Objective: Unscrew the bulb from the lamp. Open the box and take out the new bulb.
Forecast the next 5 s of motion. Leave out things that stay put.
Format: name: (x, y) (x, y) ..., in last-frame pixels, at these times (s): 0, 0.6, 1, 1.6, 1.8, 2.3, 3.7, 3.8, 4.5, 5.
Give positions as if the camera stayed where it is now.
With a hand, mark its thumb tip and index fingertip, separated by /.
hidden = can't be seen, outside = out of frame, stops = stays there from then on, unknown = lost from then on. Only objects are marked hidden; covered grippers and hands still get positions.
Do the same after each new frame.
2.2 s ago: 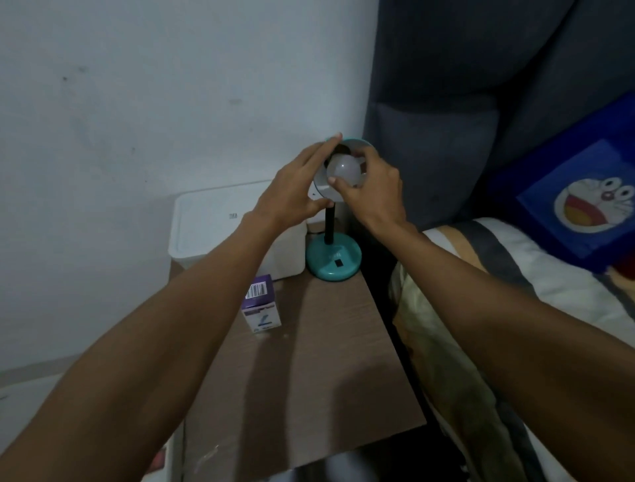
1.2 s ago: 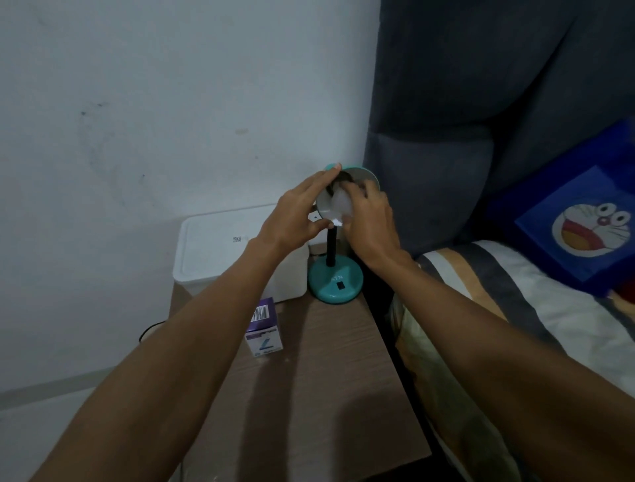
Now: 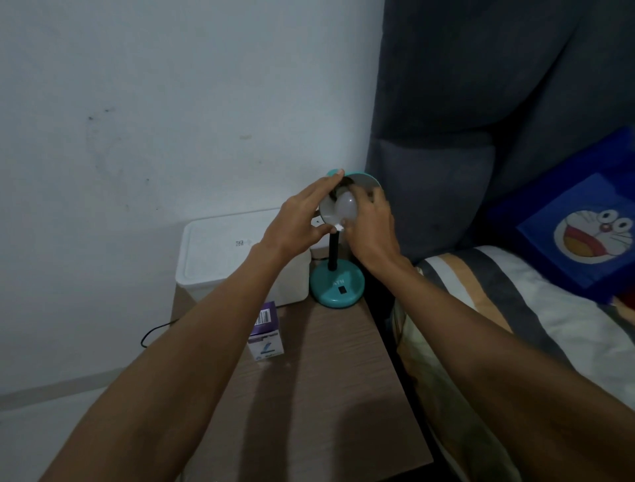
white light bulb: (345, 204) (346, 204) (345, 203) (342, 202) (345, 199) (344, 199) (306, 367) (303, 368) (290, 351) (263, 377)
left hand: (336, 231)/(338, 174) (337, 230)/(338, 175) (334, 230)/(337, 174) (335, 230)/(338, 174) (336, 231)/(338, 174) (334, 229)/(336, 173) (276, 347)/(247, 303) (276, 350)/(246, 306) (270, 344)/(245, 304) (270, 343)/(243, 305)
right hand: (345, 220)/(353, 185) (338, 214)/(358, 190) (348, 216)/(343, 184) (343, 220)/(344, 188) (344, 220)/(353, 184) (341, 216)/(353, 181) (321, 324)/(331, 290) (319, 329)/(331, 301) (315, 328)/(323, 310) (264, 322)/(255, 312)

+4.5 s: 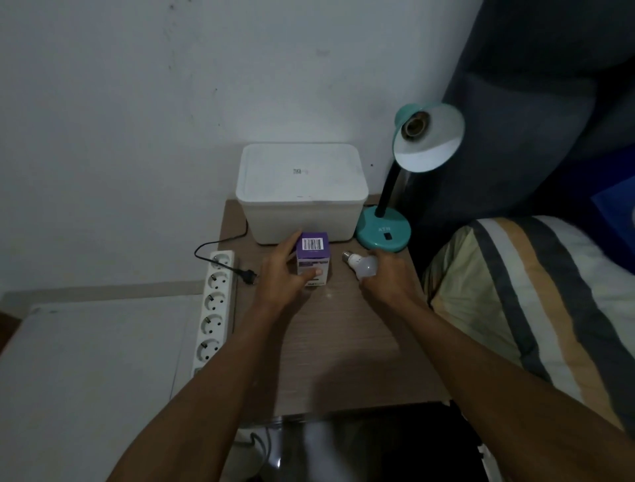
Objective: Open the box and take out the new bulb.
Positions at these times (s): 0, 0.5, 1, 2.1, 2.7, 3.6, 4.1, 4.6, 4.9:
white light bulb: hidden hidden hidden (309, 248) (314, 227) (340, 275) (344, 278) (407, 215) (445, 164)
left hand: (318, 271)/(298, 231) (318, 271)/(295, 231) (316, 272)/(297, 229) (317, 275)/(297, 223) (319, 274)/(297, 223) (318, 279)/(302, 234) (316, 277)/(302, 228) (362, 228)/(341, 175) (403, 188)/(410, 112)
right hand: (362, 264)/(371, 249) (317, 248)/(308, 238) (315, 256)/(309, 239) (308, 250)/(308, 239) (317, 206)/(319, 199) (317, 253)/(321, 246) (329, 248)/(331, 257) (407, 181)/(405, 180) (444, 146)/(445, 145)

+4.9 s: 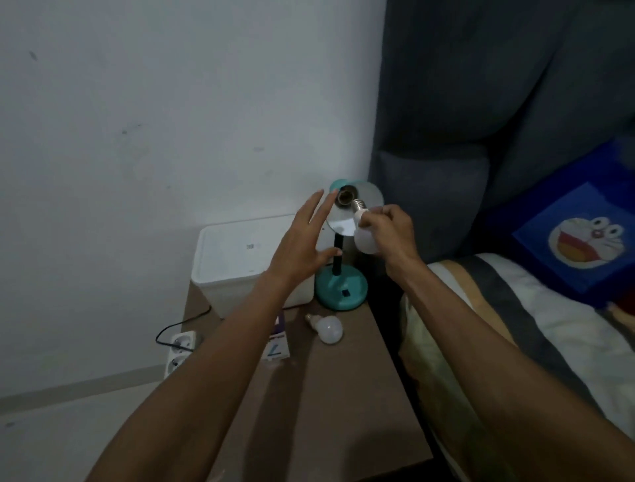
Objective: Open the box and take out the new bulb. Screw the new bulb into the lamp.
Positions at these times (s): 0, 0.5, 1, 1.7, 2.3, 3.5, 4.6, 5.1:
white light bulb: (366, 231) (362, 208) (357, 209) (355, 209) (353, 210) stops
left hand: (339, 253)/(330, 192) (350, 235)/(343, 181) (347, 235)/(343, 181) (346, 233)/(342, 182) stops
right hand: (360, 218)/(364, 214) (348, 225)/(368, 195) (349, 223)/(361, 196) (345, 214)/(364, 198) (348, 209)/(364, 200) (353, 199)/(367, 195) (340, 211)/(361, 199) (342, 207)/(363, 195)

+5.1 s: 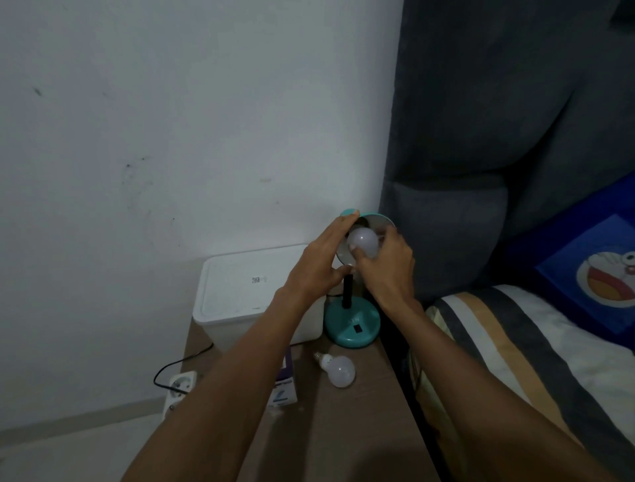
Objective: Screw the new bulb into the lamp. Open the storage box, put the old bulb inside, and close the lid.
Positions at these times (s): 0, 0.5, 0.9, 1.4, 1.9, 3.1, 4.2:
white storage box lid: (257, 280) (257, 280) (257, 280) (257, 280) (257, 280) (241, 274) outside
left hand: (356, 265)/(351, 215) (355, 266)/(351, 214) (357, 267)/(352, 214) (359, 273)/(350, 210) (269, 284)/(238, 246) (232, 318)/(194, 264) outside
right hand: (355, 242)/(377, 228) (359, 238)/(379, 229) (349, 249)/(374, 225) (357, 234)/(381, 231) (274, 261)/(299, 234) (254, 312)/(295, 261) outside/(370, 460)

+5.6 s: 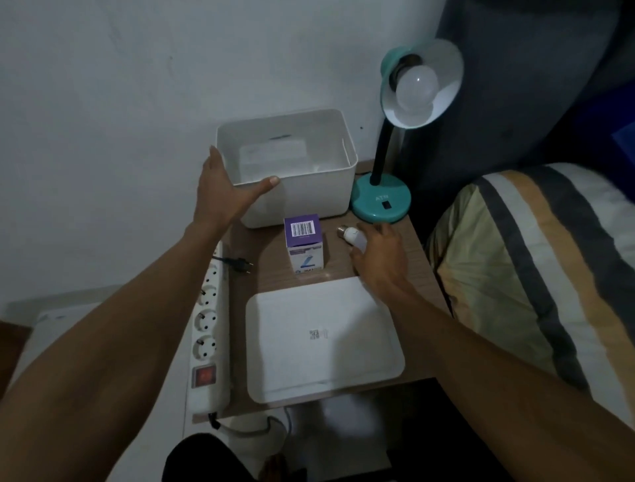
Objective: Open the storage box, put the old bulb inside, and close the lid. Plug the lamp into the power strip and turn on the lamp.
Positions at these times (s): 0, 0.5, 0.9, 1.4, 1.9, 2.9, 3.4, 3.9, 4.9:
white light bulb: (355, 238) (326, 146) (287, 162) (293, 167) (293, 167) (293, 167) hidden hidden hidden
white storage box lid: (321, 336) (321, 336) (321, 336) (321, 336) (321, 336) (307, 292) (283, 154) (279, 134) (284, 144)
left hand: (278, 175)/(218, 145) (275, 178)/(232, 149) (275, 179)/(229, 144) (274, 176)/(229, 149) (269, 286)/(243, 283) (288, 332)/(219, 283) (261, 179)/(197, 138) (268, 153)/(216, 131) (216, 222)/(175, 204)
right hand: (355, 250)/(361, 223) (322, 164)/(340, 132) (284, 168)/(290, 143) (293, 151)/(302, 134) (358, 267)/(364, 252) (360, 300)/(378, 257) (333, 160)/(353, 126) (324, 136)/(337, 107) (231, 176)/(229, 170)

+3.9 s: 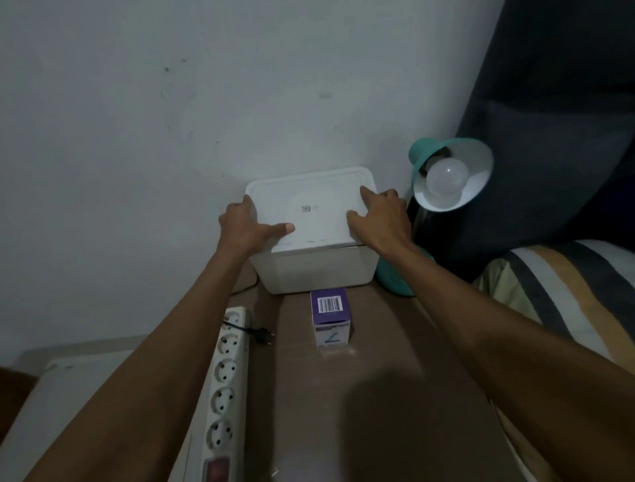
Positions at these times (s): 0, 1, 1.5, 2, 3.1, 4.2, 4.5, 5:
black plug with cord: (262, 335) (262, 335) (257, 331) (231, 319) (230, 342) stops
left hand: (299, 227)/(250, 203) (245, 297)/(205, 274) (250, 398)/(212, 338) (252, 398)/(214, 336) (251, 394)/(214, 335) (423, 348)/(402, 316) (415, 300)/(394, 277) (403, 299)/(392, 278)
right hand: (353, 213)/(366, 185) (264, 253)/(262, 245) (255, 342)/(249, 338) (229, 336)/(216, 334) (227, 346)/(226, 343) (438, 328)/(437, 318) (422, 299)/(422, 284) (419, 298)/(417, 281)

